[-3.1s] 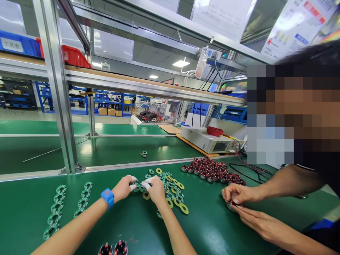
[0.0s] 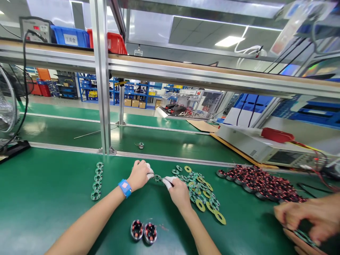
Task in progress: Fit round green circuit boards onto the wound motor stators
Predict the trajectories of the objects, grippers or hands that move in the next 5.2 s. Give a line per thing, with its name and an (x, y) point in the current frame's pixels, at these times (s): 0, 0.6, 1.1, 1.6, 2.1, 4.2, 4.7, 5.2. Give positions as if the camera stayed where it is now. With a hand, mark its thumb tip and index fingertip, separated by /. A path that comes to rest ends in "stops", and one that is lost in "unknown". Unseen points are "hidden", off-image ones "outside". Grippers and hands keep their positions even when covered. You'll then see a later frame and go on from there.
strip of green circuit boards: (98, 181) (98, 181) (98, 181) (98, 181) (98, 181) (148, 172) (151, 178) (154, 184)
strip of green circuit boards: (157, 178) (161, 182) (164, 181) (163, 181) (164, 180) hidden hidden hidden
left hand: (153, 174)/(153, 177) (157, 180)/(158, 183) (163, 176)/(165, 178) (159, 179)/(160, 180) (165, 183)/(165, 181) (139, 156)/(132, 146) (145, 182)/(145, 178) (148, 185)/(146, 187)
right hand: (165, 179)/(162, 179) (166, 181)/(162, 181) (166, 178)/(164, 177) (171, 177)/(171, 178) (169, 179)/(166, 179) (162, 178)/(161, 176) (124, 175)/(124, 173) (166, 180)/(164, 181)

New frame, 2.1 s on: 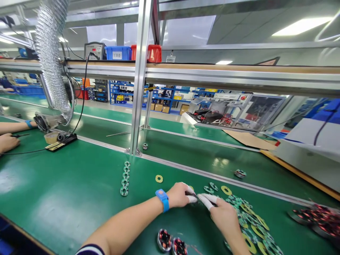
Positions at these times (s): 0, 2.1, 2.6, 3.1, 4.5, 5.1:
strip of green circuit boards: (125, 178) (179, 182) (181, 190) (183, 198) (188, 199) (185, 200)
left hand: (196, 200)/(196, 198) (168, 164)/(161, 151) (172, 192)/(172, 189) (176, 197)/(173, 198) (180, 193)/(177, 200) (177, 194)/(177, 198)
right hand: (202, 197)/(197, 196) (193, 193)/(190, 191) (149, 179)/(148, 176) (197, 197)/(194, 197) (192, 193)/(187, 191) (194, 195)/(190, 196)

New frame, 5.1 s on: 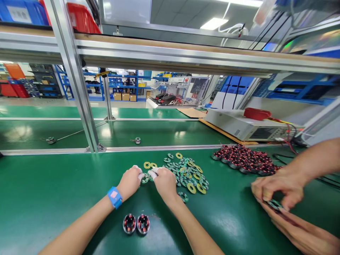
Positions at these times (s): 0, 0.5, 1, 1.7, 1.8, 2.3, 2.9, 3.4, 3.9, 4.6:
copper-wound motor stator: (130, 224) (130, 224) (126, 191) (127, 184) (128, 185) (128, 185) stops
left hand: (141, 174)/(141, 178) (138, 183)/(141, 179) (126, 199)/(132, 186) (130, 192)/(136, 182) (129, 193)/(135, 185) (129, 193)/(131, 190) (130, 193)/(132, 189) (134, 188)/(130, 178) (135, 196)/(130, 186) (134, 194)/(130, 183)
right hand: (154, 170)/(152, 172) (165, 166)/(165, 163) (149, 211)/(144, 213) (131, 185)/(122, 183) (134, 185)/(124, 184) (136, 190)/(125, 186) (141, 183)/(137, 177) (146, 188)/(139, 182) (146, 188)/(148, 181) (144, 185)/(144, 178)

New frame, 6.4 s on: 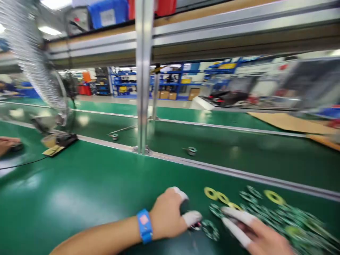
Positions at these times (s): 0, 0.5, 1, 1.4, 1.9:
copper-wound motor stator: (192, 218) (190, 221) (192, 225) (194, 227) (194, 227)
round green circuit board: (210, 229) (210, 229) (201, 223) (197, 224) (197, 223)
left hand: (200, 220)/(190, 206) (201, 247)/(187, 217) (202, 246)/(186, 222) (205, 240)/(186, 221) (205, 237)/(187, 222)

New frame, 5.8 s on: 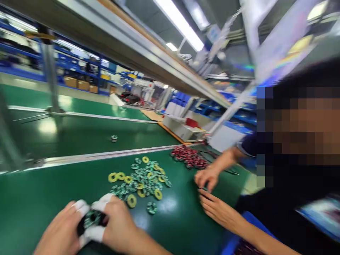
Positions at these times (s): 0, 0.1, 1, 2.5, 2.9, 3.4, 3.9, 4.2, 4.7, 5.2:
right hand: (81, 238)/(86, 223) (89, 229)/(87, 219) (92, 223)/(88, 215) (96, 209)/(98, 214) (96, 209)/(95, 217) (92, 226)/(89, 207) (90, 225)/(88, 214) (90, 224)/(89, 213) (91, 226)/(87, 214) (98, 223)/(91, 210)

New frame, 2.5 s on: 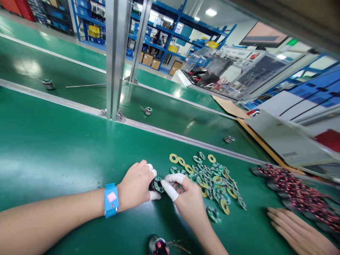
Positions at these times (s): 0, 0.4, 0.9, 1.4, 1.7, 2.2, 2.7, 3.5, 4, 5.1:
copper-wound motor stator: (156, 186) (156, 185) (157, 186) (157, 185) (157, 186) (157, 186) (162, 188) (159, 185) (157, 186) (137, 110)
copper-wound motor stator: (159, 247) (159, 247) (159, 247) (159, 247) (159, 247) (159, 247) (159, 247) (159, 247) (159, 247) (170, 198)
round green circuit board: (159, 185) (159, 184) (160, 184) (159, 184) (159, 184) (159, 184) (162, 185) (160, 184) (158, 185) (138, 107)
left hand: (159, 199)/(152, 183) (159, 198)/(152, 182) (158, 196)/(151, 183) (157, 193)/(152, 184) (158, 193)/(153, 184) (158, 196)/(156, 184) (157, 196)/(153, 200) (153, 187)/(168, 176) (164, 199)/(161, 185) (150, 139)/(156, 127)
right hand: (164, 180)/(164, 184) (165, 180)/(162, 186) (161, 192)/(158, 174) (159, 190)/(157, 179) (159, 189)/(157, 179) (159, 191)/(156, 179) (164, 193)/(160, 178) (173, 185)/(170, 175) (164, 180)/(164, 183) (202, 194)/(200, 191)

